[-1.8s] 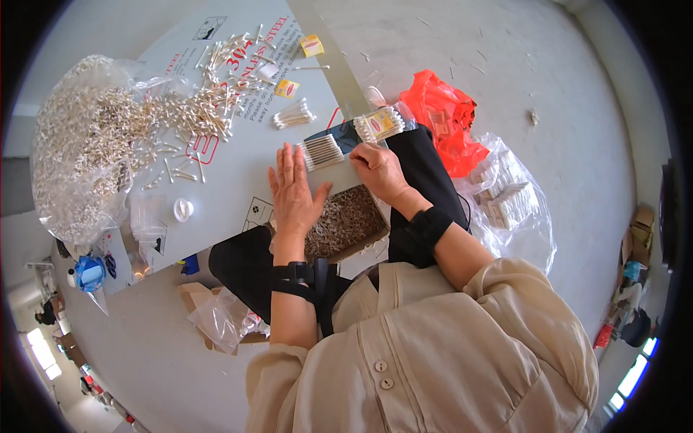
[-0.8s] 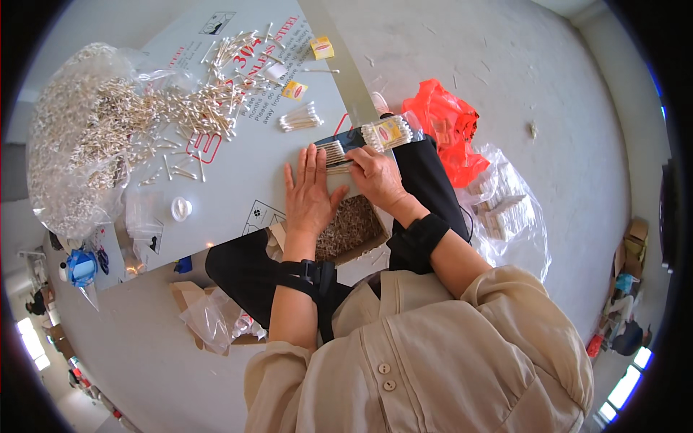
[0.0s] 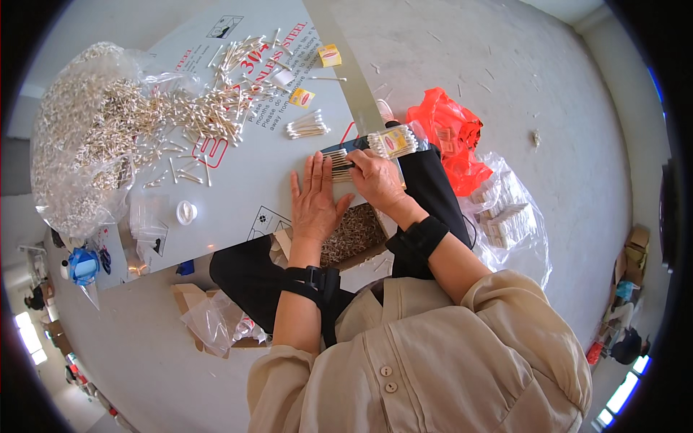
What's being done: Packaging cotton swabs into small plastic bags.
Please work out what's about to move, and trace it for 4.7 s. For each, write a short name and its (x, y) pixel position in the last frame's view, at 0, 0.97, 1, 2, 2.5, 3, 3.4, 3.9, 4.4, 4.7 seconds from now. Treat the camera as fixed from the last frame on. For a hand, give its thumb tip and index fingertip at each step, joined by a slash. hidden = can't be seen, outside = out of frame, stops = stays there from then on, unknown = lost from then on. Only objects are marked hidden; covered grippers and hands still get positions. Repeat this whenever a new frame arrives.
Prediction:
row of wooden cotton swabs: (339, 166) (339, 165) (339, 165) (339, 170) (338, 168) (332, 164) (338, 160) (349, 156) (354, 158) (361, 155)
right hand: (353, 169)/(351, 160) (353, 168)/(351, 158) (353, 168)/(351, 158) (339, 141)/(339, 140) (350, 144)/(344, 138) (347, 152)/(344, 136) (352, 142)/(349, 127) (363, 149)/(358, 123) (367, 172)/(355, 144) (385, 154)/(384, 124)

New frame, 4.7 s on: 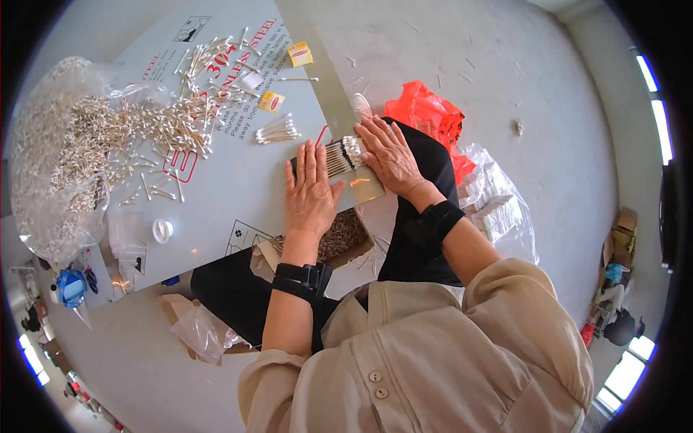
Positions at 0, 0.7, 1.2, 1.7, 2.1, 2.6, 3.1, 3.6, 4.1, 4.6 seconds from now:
small clear swab bag with yellow label: (363, 149) (367, 148) (365, 146) (372, 144) (381, 139) (380, 142) (378, 143) (382, 142) stops
left hand: (340, 181)/(319, 145) (329, 152)/(306, 130) (340, 147)/(319, 125) (342, 150)/(321, 132) (340, 144)/(324, 129) (331, 154)/(319, 137) (340, 154)/(327, 136) (325, 150)/(318, 138) (325, 152)/(322, 149) (351, 130)/(350, 117)
right hand: (361, 155)/(359, 124) (382, 129)/(374, 118) (373, 135)/(372, 125) (366, 136)/(367, 126) (370, 133)/(365, 122) (383, 127)/(378, 119) (365, 135)/(368, 124) (361, 139)/(365, 126) (376, 134)/(371, 124) (363, 143)/(365, 139)

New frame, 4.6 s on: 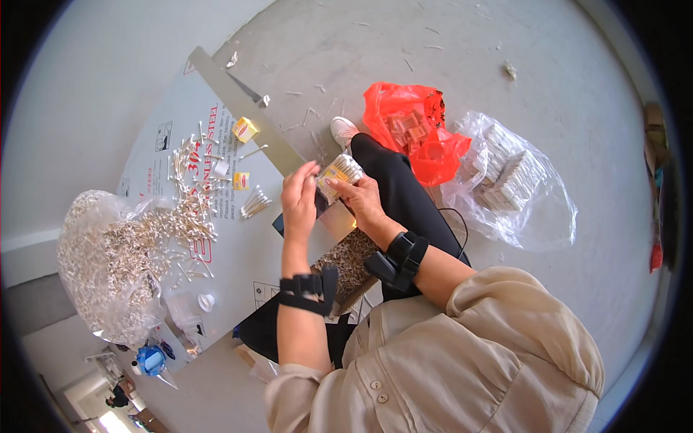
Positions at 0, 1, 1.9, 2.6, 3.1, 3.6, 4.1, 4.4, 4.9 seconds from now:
small clear swab bag with yellow label: (339, 178) (330, 185) (332, 182) (332, 182) (332, 177) (370, 155) (335, 247) (324, 247) (313, 233)
left hand: (311, 177)/(308, 163) (313, 183)/(311, 173) (306, 214)/(298, 204) (289, 205)/(288, 194) (304, 196)/(293, 185) (331, 176)/(324, 152) (324, 260)/(321, 248) (313, 257)/(312, 252) (303, 230)/(303, 234)
right hand: (330, 181)/(333, 174) (325, 181)/(326, 181) (326, 184)/(326, 180) (327, 182)/(327, 178) (335, 158)/(329, 152) (386, 134)/(373, 131) (326, 219)/(323, 224) (316, 219)/(312, 231) (323, 217)/(324, 215)

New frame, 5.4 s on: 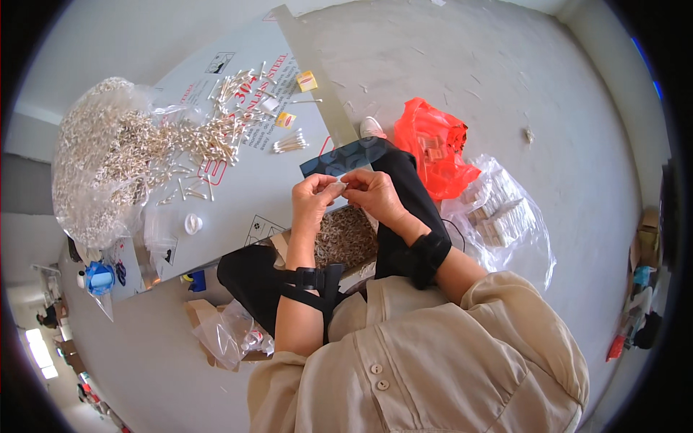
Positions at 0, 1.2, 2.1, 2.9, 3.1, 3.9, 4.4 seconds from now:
left hand: (341, 183)/(337, 182) (341, 181)/(339, 183) (329, 192)/(326, 189) (324, 198)/(322, 195) (327, 199)/(327, 191) (332, 198)/(330, 183) (334, 195)/(330, 177)
right hand: (343, 193)/(341, 184) (342, 189)/(345, 184) (352, 182)/(355, 182) (343, 182)/(346, 175) (335, 189)/(336, 179) (331, 190)/(333, 188) (334, 175)/(333, 180)

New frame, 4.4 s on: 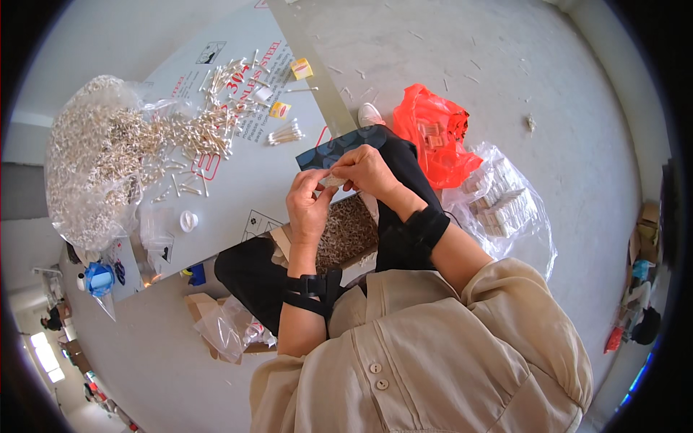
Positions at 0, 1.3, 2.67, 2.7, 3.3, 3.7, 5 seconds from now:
small clear swab bag with yellow label: (331, 181) (338, 197) (339, 185) (337, 183) (340, 205) (337, 209) (323, 185)
left hand: (331, 188)/(326, 170) (341, 201)/(331, 186) (352, 202)/(344, 193) (350, 199)/(340, 191) (362, 213)/(346, 184) (373, 216)/(352, 185) (324, 189)/(322, 175)
right hand: (331, 167)/(330, 173) (334, 203)/(326, 181) (358, 193)/(346, 153) (362, 191)/(346, 155) (345, 207)/(331, 183) (341, 205)/(330, 181) (326, 182)/(323, 177)

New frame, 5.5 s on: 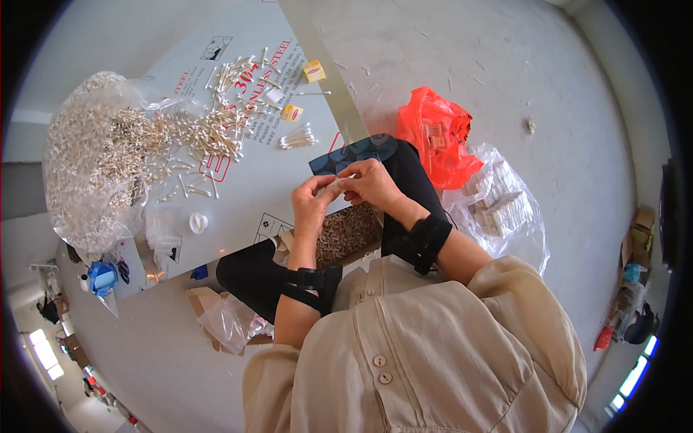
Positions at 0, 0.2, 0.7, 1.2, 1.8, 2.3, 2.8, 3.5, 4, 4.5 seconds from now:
left hand: (337, 185)/(336, 179) (339, 184)/(335, 176) (326, 187)/(326, 177) (331, 186)/(330, 180) (332, 185)/(327, 181) (326, 181)/(325, 179) (326, 181)/(327, 181) (334, 181)/(329, 177) (324, 171)/(318, 172) (322, 171)/(319, 172)
right hand: (341, 181)/(339, 181) (340, 179)/(340, 179) (349, 183)/(341, 171) (344, 180)/(347, 174) (341, 182)/(345, 176) (340, 180)/(345, 176) (341, 179)/(341, 173) (339, 180)/(337, 173) (337, 168)/(340, 164) (341, 167)/(345, 163)

